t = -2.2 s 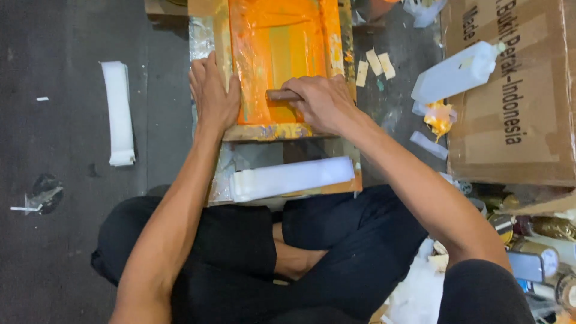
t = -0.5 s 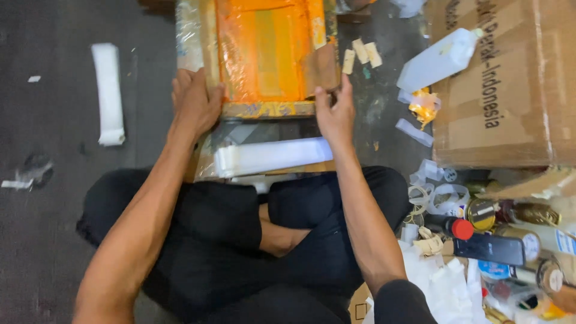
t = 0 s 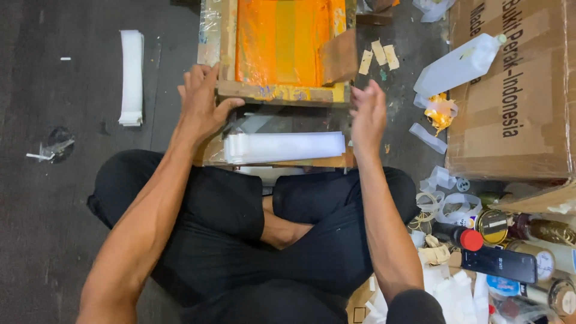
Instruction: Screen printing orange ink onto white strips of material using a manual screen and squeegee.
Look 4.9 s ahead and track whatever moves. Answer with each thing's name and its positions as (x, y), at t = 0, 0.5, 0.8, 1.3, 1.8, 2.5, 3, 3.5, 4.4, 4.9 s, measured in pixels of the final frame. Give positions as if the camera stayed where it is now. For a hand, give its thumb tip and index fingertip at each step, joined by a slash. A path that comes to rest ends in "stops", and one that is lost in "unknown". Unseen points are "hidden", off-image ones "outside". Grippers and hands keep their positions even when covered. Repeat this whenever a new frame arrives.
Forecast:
wooden screen frame with orange ink: (284, 38) (295, 16) (300, 7) (311, 1) (297, 12) (284, 35) (275, 24) stops
translucent white strip: hidden (286, 62) (286, 62) (283, 53) (275, 83) (255, 65) (155, 47) (113, 64) (144, 79) (141, 92)
left hand: (242, 101)/(225, 63) (242, 34)/(223, 28) (238, 4)/(211, 28) outside/(212, 13) (240, 10)/(215, 23) (238, 109)/(220, 99) (180, 63)/(187, 71) (128, 89)/(132, 91) (161, 93)/(157, 85) (153, 91)/(151, 83)
right hand: (372, 92)/(370, 81) (296, 109)/(296, 95) (293, 106)/(290, 89) (293, 107)/(288, 94) (303, 124)/(300, 117) (333, 65)/(335, 60) (186, 96)/(174, 89) (153, 74)/(157, 76) (178, 87)/(179, 86) (170, 85)/(173, 81)

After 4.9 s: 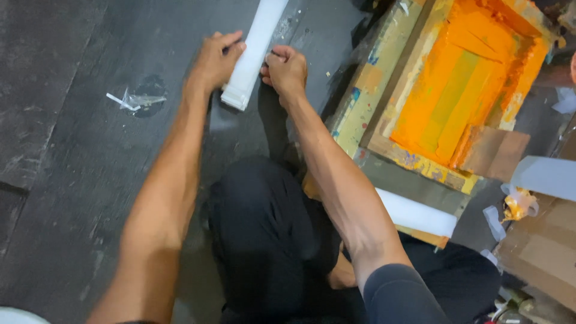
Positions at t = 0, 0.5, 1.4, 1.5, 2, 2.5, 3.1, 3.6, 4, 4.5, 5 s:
wooden screen frame with orange ink: (461, 83) (461, 83) (461, 83) (461, 83) (461, 83) (421, 109) (511, 84) (519, 89) stops
translucent white strip: hidden hidden (373, 188) (381, 181) (452, 164) (411, 202) (420, 113) (424, 108) stops
left hand: (241, 47)/(240, 34) (326, 123)/(331, 122) (352, 169)/(353, 164) (352, 156)/(356, 144) (372, 164)/(374, 157) (347, 127)/(359, 88) (454, 69)/(475, 6) (464, 67)/(483, 14) (458, 54)/(491, 6) (465, 65)/(487, 6) (462, 69)/(483, 8)
right hand: (269, 56)/(271, 50) (388, 168)/(388, 154) (380, 195)/(391, 196) (397, 200)/(405, 197) (437, 168)/(434, 154) (404, 209)/(396, 202) (407, 153)/(421, 138) (397, 146)/(401, 134) (399, 142)/(401, 128) stops

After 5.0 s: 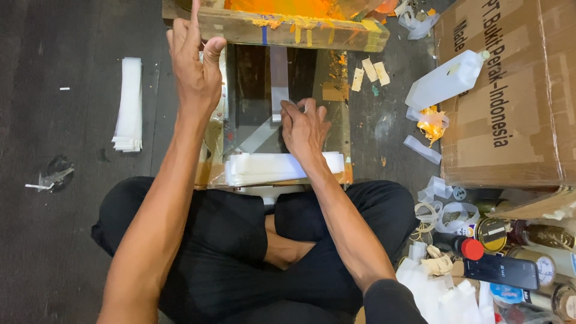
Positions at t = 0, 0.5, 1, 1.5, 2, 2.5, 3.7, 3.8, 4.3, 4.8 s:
wooden screen frame with orange ink: (290, 22) (280, 69) (281, 60) (278, 63) (279, 63) (276, 72) (274, 57) stops
brown wooden squeegee: (328, 100) (328, 100) (328, 100) (321, 89) (287, 42) (279, 93) (280, 47) (280, 50) (274, 97) (277, 88)
translucent white strip: (279, 76) (279, 116) hidden hidden hidden hidden hidden hidden hidden hidden
left hand: (224, 37)/outside (229, 105)/(214, 77) (243, 122)/(221, 91) (237, 47)/(222, 38) (239, 56)/(222, 40) (235, 66)/(219, 42) (260, 53)/(262, 40) (262, 52)/(261, 44) (253, 102)/(253, 94) (254, 90)/(263, 81)
right hand: (285, 112)/(283, 103) (292, 135)/(289, 129) (295, 118)/(289, 112) (320, 94)/(333, 70) (287, 51)/(284, 35) (286, 101)/(276, 88) (293, 54)/(290, 43) (295, 57)/(291, 45) (288, 101)/(284, 89) (293, 92)/(289, 82)

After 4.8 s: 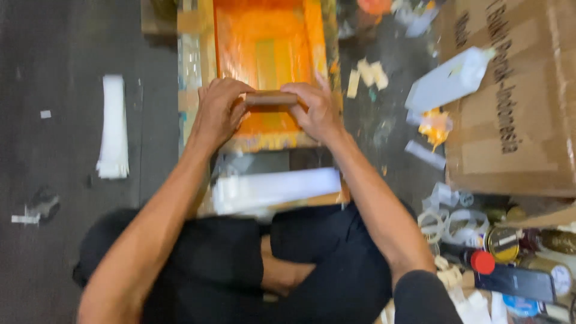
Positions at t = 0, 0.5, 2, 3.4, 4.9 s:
brown wooden squeegee: (271, 99) (268, 52) (268, 51) (269, 57) (263, 67)
left hand: (246, 103)/(256, 93) (245, 56)/(247, 47) (245, 58)/(249, 47) (245, 63)/(249, 52) (236, 73)/(241, 64)
right hand: (289, 101)/(283, 92) (280, 58)/(279, 48) (281, 61)/(281, 43) (284, 66)/(283, 48) (281, 74)/(279, 57)

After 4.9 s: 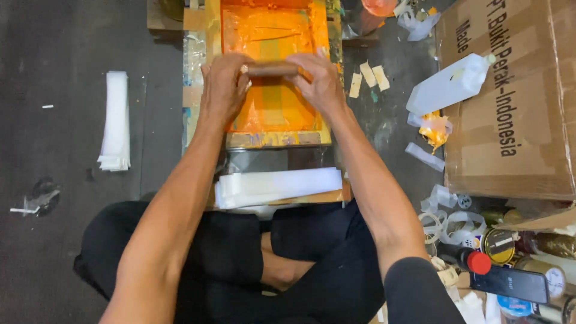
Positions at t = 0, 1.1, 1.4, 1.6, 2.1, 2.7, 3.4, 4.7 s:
wooden screen frame with orange ink: (268, 63) (268, 63) (268, 63) (268, 63) (268, 63) (268, 63) (265, 84) (271, 63)
brown wooden squeegee: (272, 69) (274, 126) (275, 106) (268, 68) (270, 64) (272, 120) (317, 93) (333, 86)
left hand: (244, 75)/(249, 65) (250, 129)/(251, 121) (251, 111)/(254, 101) (243, 74)/(250, 62) (246, 68)/(248, 59) (246, 126)/(245, 119) (226, 104)/(211, 80) (226, 103)/(211, 73)
right hand: (289, 77)/(287, 59) (288, 131)/(288, 115) (293, 111)/(290, 95) (289, 75)/(285, 60) (286, 71)/(284, 57) (286, 127)/(287, 112) (316, 109)/(325, 109) (335, 108)/(353, 97)

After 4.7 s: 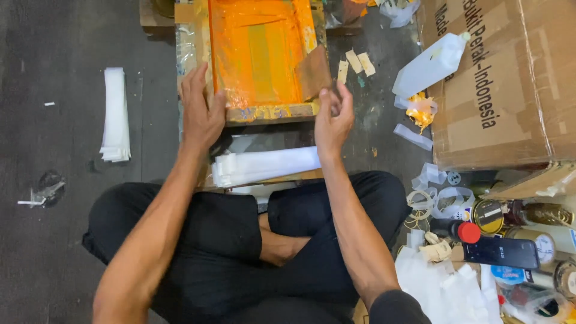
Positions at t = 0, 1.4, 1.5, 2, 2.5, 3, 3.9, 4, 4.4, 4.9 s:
wooden screen frame with orange ink: (261, 50) (274, 32) (274, 34) (276, 34) (264, 67) (260, 70) (284, 52) stops
translucent white strip: hidden (265, 77) (265, 77) (248, 87) (292, 140) (252, 88) (136, 111) (138, 109) (149, 118) (116, 110)
left hand: (222, 88)/(207, 61) (218, 39)/(186, 14) (214, 38)/(186, 12) (218, 39)/(192, 19) (227, 103)/(200, 72) (226, 131)/(207, 104) (136, 141)/(143, 145) (141, 146)/(142, 142) (149, 149)/(142, 149) (139, 128)/(139, 125)
right hand: (322, 92)/(340, 82) (270, 133)/(271, 116) (271, 131)/(271, 112) (266, 131)/(267, 131) (338, 126)/(332, 117) (296, 78)/(293, 69) (148, 116)/(151, 112) (150, 117)/(153, 112) (163, 125)/(167, 123) (165, 100)/(166, 96)

